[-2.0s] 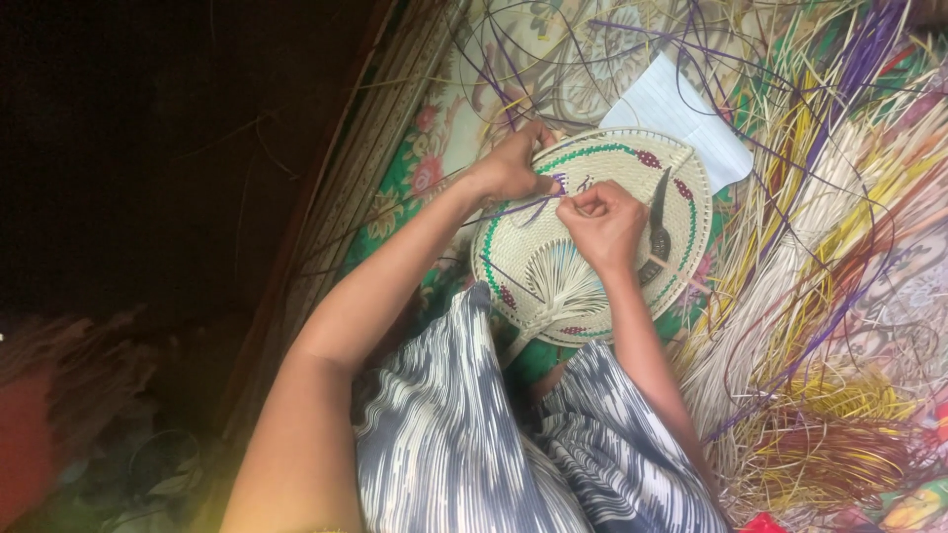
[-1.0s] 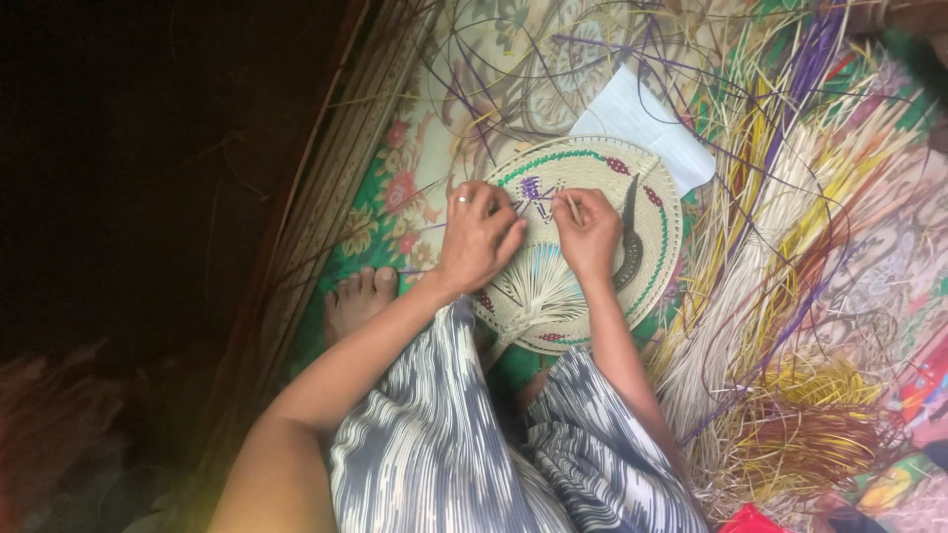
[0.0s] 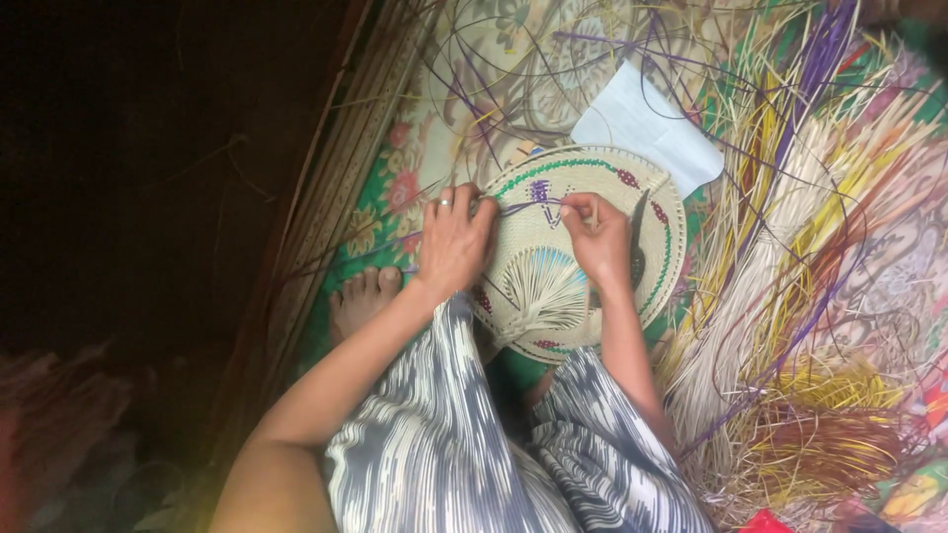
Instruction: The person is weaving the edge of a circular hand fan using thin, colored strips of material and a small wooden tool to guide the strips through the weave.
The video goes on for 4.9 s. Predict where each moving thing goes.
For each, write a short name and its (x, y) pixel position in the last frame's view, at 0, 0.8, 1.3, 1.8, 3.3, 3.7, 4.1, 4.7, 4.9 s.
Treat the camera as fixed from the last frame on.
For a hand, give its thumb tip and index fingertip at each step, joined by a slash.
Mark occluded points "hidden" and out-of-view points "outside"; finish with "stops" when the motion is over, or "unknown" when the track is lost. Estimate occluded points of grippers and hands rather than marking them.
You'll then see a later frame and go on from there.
thin wooden stick tool: (591, 249) (584, 268) (587, 261) (573, 230) (591, 290) (675, 252) (656, 210) (651, 217) (654, 221)
thin purple weaving strip: (521, 206) (536, 207) (515, 206) (543, 209) (548, 210) (552, 207) (540, 201) (524, 200) (531, 204)
left hand: (492, 214)/(487, 210) (529, 229)/(526, 226) (491, 210)/(483, 208) (542, 209)/(545, 205) (552, 220)/(544, 214) (553, 210)/(552, 208) (540, 209)/(538, 198) (523, 198)/(509, 180) (531, 209)/(522, 182)
right hand: (567, 213)/(567, 199) (572, 207)/(568, 206) (563, 208)/(565, 201) (550, 220)/(548, 201) (622, 214)/(625, 189) (640, 208)/(636, 189) (581, 202)/(584, 200) (585, 206)/(589, 203) (588, 207)/(592, 205)

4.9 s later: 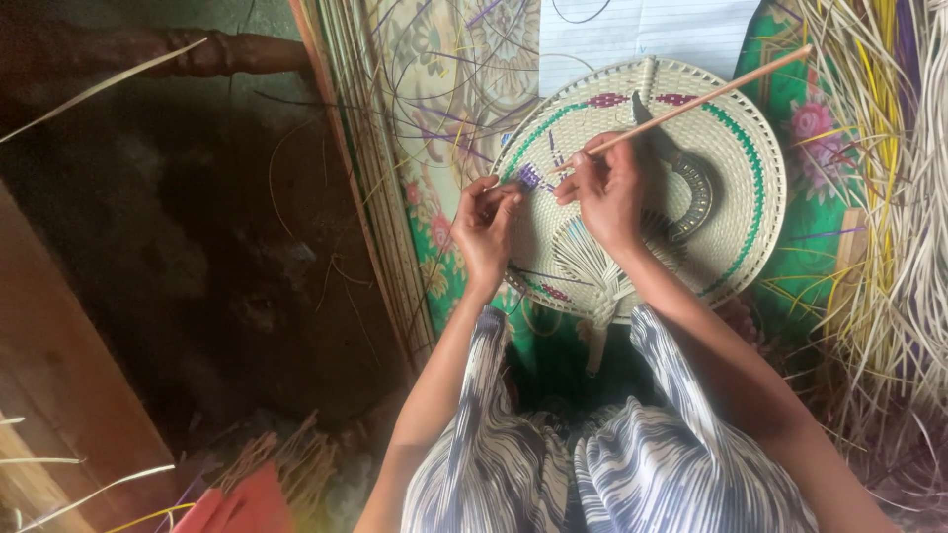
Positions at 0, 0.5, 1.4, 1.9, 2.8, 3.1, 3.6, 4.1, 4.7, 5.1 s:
thin wooden stick tool: (681, 110) (667, 111) (570, 141) (527, 155) (533, 150) (545, 143) (532, 156) (534, 142) (543, 132) (547, 128)
thin purple weaving strip: (518, 190) (518, 205) (523, 175) (515, 186) (527, 171) stops
dark curved knife: (683, 161) (683, 161) (634, 223) (622, 207) stops
left hand: (522, 194)/(496, 178) (526, 208)/(494, 198) (519, 187)/(499, 192) (499, 205)/(488, 211) (530, 182)/(518, 186) (531, 186)/(516, 190) (524, 165)/(510, 183) (527, 176)/(513, 185) (523, 182)/(513, 185) (522, 183)/(515, 188)
right hand: (582, 152)/(587, 146) (587, 150)/(597, 147) (594, 204)/(598, 208) (581, 183)/(597, 195) (584, 179)/(591, 187) (579, 180)/(590, 192) (581, 184)/(588, 194) (590, 186)/(591, 194) stops

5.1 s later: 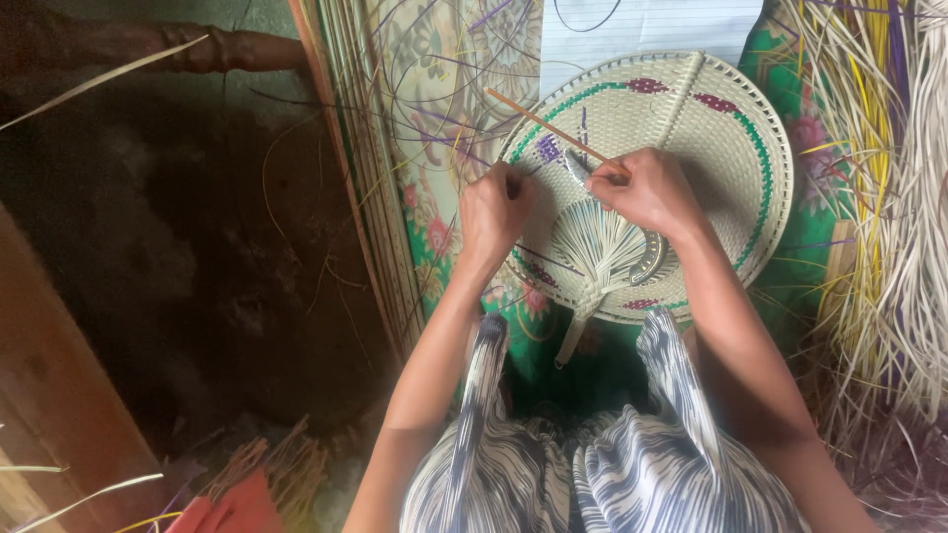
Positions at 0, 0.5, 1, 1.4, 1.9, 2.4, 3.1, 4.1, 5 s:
thin wooden stick tool: (551, 129) (550, 129) (525, 151) (522, 160) (516, 160) (579, 135) (691, 92) (684, 77) (686, 81)
thin purple weaving strip: (532, 173) (531, 173) (532, 173) (530, 175) (550, 193) (543, 177) (538, 177) (541, 169) (546, 170)
dark curved knife: (627, 212) (626, 211) (621, 213) (618, 213) (602, 203) (724, 218) (724, 204) stops
left hand: (525, 184)/(517, 189) (525, 185)/(514, 190) (524, 186)/(514, 192) (526, 186)/(517, 190) (557, 206)/(547, 208) (531, 192)/(534, 190) (530, 189)/(532, 192) (534, 180)/(533, 184) (538, 180)/(540, 186)
right hand: (597, 189)/(599, 197) (596, 189)/(598, 197) (579, 196)/(580, 197) (577, 190)/(581, 198) (575, 182)/(577, 201) (669, 214)/(682, 204) (580, 151)/(600, 142) (586, 142)/(593, 142) (586, 142)/(593, 142)

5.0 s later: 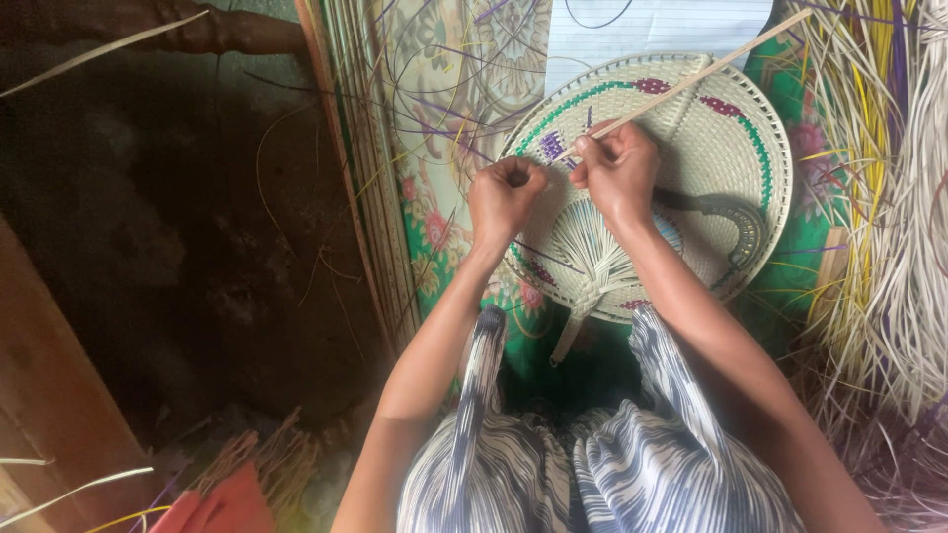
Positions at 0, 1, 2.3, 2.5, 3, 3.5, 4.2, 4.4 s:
thin wooden stick tool: (684, 83) (680, 88) (714, 122) (712, 116) (711, 110) (725, 95) (685, 97) (690, 90)
thin purple weaving strip: (545, 167) (544, 168) (546, 143) (560, 132) (574, 126) (576, 138) (541, 168) (539, 166)
left hand: (537, 177)/(539, 183) (537, 179)/(537, 183) (533, 161)/(538, 160) (566, 144)/(564, 153) (574, 134)/(572, 142) (571, 149)/(571, 138) (535, 180)/(539, 177) (526, 183)/(535, 175)
right hand: (585, 140)/(592, 140) (581, 148)/(587, 141) (627, 129)/(632, 126) (636, 122)/(642, 119) (632, 121)/(640, 119) (630, 124)/(639, 117) (598, 136)/(613, 126) (598, 134)/(615, 124)

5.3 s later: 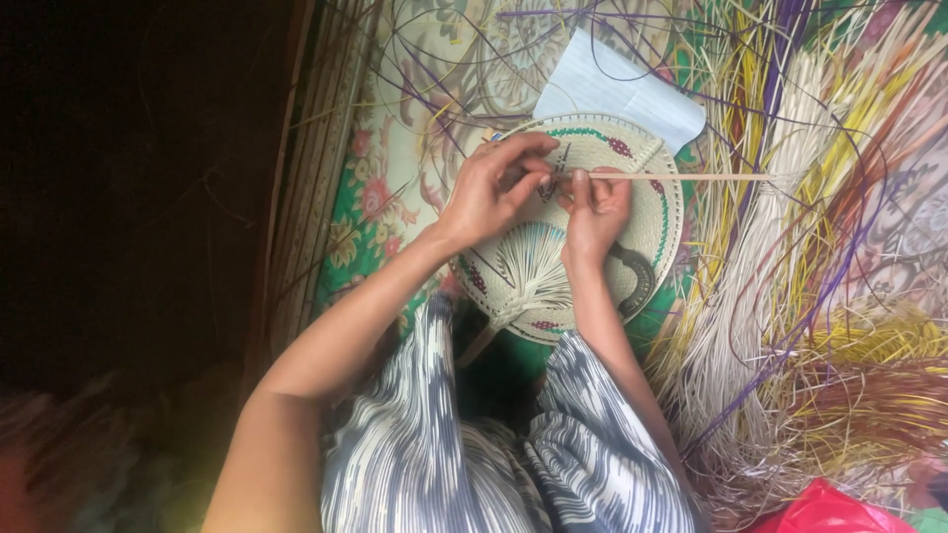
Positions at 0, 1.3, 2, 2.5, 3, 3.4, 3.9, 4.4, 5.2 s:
thin wooden stick tool: (659, 176) (654, 187) (637, 175) (634, 175) (639, 168) (637, 153) (652, 154) (630, 150) (616, 145)
thin purple weaving strip: (545, 175) (524, 179) (523, 179) (521, 181) (519, 181) (513, 188) (521, 193) stops
left hand: (552, 179)/(557, 146) (512, 185)/(527, 148) (516, 188)/(514, 182) (511, 184)/(514, 183) (512, 189)/(518, 183) (513, 191)/(509, 156) (514, 197)/(503, 164) (519, 204)/(508, 170) (515, 200)/(505, 175)
right hand: (580, 171)/(599, 170) (573, 178)/(590, 177) (573, 175)/(586, 175) (561, 175)/(570, 174) (564, 173)/(569, 169) (571, 167)/(577, 164) (661, 146)/(723, 141) (585, 187)/(570, 178) (567, 181)/(554, 181)

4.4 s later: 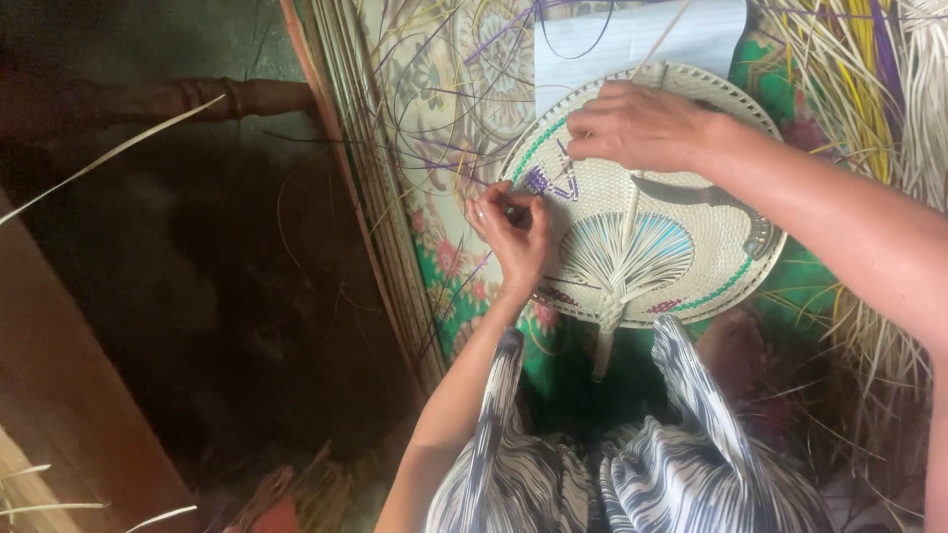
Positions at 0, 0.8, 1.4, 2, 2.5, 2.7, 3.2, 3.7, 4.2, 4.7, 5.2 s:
thin wooden stick tool: (630, 80) (615, 84) (609, 91) (602, 91) (604, 92) (608, 91) (617, 96) (639, 99) stops
right hand: (604, 146)/(581, 149) (586, 151)/(570, 160) (585, 154)/(569, 159) (581, 139)/(574, 147) (579, 145)/(573, 155) (582, 143)/(573, 155) (590, 147)/(573, 160) (589, 158)/(563, 166) (588, 157)/(568, 167) stops

